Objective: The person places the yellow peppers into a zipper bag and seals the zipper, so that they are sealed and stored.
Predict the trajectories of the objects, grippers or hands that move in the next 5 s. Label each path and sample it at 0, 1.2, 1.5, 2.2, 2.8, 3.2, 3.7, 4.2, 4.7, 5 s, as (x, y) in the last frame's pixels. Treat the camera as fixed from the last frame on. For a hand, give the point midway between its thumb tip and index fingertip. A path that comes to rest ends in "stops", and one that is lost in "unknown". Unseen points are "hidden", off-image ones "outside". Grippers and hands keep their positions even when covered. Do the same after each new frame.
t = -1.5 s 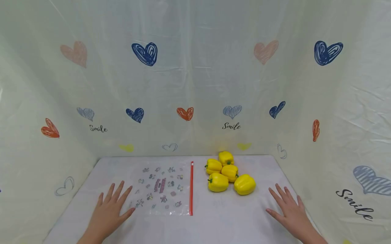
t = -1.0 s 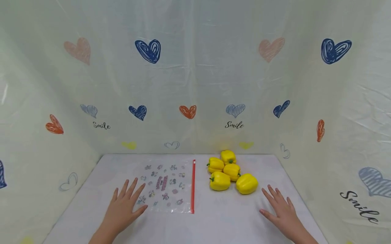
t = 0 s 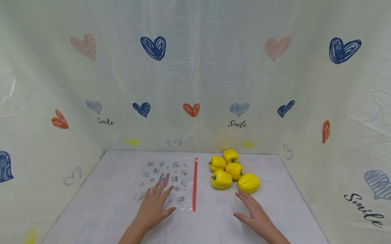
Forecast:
clear printed zipper bag with red seal: (167, 182) (167, 182) (167, 182) (167, 182) (167, 183) (167, 183) (167, 183) (169, 183) (174, 183) (175, 182)
left hand: (171, 200) (192, 199) (192, 199) (193, 199) (192, 198) (191, 197) (191, 202) (189, 205) stops
right hand: (233, 204) (208, 203) (205, 203) (203, 204) unknown

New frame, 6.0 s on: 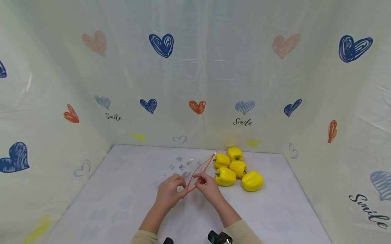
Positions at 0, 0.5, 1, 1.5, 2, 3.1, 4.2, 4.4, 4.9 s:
clear printed zipper bag with red seal: (185, 174) (185, 173) (185, 173) (186, 180) (185, 181) (187, 183) (183, 186) (184, 186) (188, 186)
left hand: (184, 191) (188, 189) (189, 193) (184, 188) (179, 179) (180, 188) (183, 193) (186, 193) (192, 193)
right hand: (192, 182) (193, 180) (195, 181) (199, 182) (201, 185) (207, 183) (220, 175) stops

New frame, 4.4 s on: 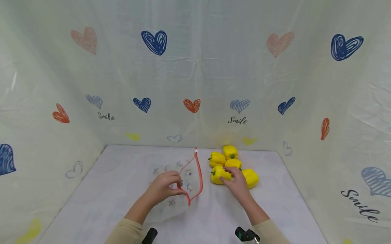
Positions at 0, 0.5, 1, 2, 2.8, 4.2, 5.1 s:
yellow bell pepper: (221, 175) (220, 175) (219, 175) (219, 170) (215, 164) (205, 167) (201, 171)
left hand: (181, 194) (188, 193) (187, 189) (185, 187) (187, 188) (192, 189) (191, 185)
right hand: (220, 174) (217, 175) (216, 176) (218, 171) (218, 163) (208, 167) (201, 172)

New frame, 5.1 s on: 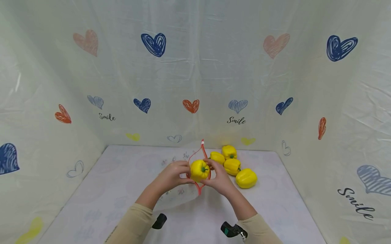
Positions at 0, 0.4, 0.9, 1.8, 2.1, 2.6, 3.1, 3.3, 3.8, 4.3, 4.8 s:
yellow bell pepper: (199, 170) (199, 170) (197, 171) (195, 171) (195, 173) (186, 179) stops
right hand: (200, 171) (199, 172) (199, 173) (198, 174) (201, 173) (222, 172) (245, 172) (248, 174) stops

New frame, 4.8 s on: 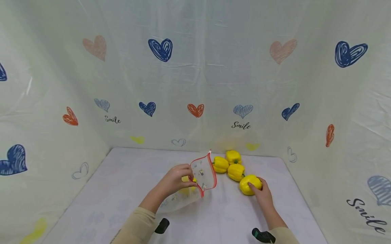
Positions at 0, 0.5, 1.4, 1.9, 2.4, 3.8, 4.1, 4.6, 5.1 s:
yellow bell pepper: (189, 185) (188, 186) (188, 186) (188, 186) (189, 186) (187, 190) (186, 192) (184, 195) (180, 195)
yellow bell pepper: (250, 185) (251, 183) (245, 176) (236, 172) (225, 171) (207, 176) (206, 178) (202, 182) (197, 186)
right hand: (253, 182) (255, 179) (249, 173) (240, 169) (228, 168) (207, 171) (204, 174) (201, 178) (205, 176)

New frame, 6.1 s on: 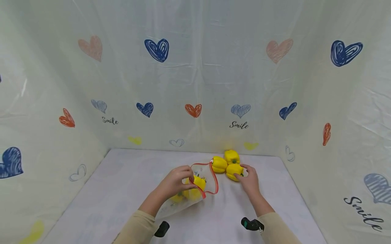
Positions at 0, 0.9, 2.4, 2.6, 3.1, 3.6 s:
yellow bell pepper: (235, 172) (235, 172) (229, 171) (229, 170) (225, 170) (215, 174)
right hand: (237, 171) (238, 172) (234, 170) (234, 168) (231, 169) (219, 173)

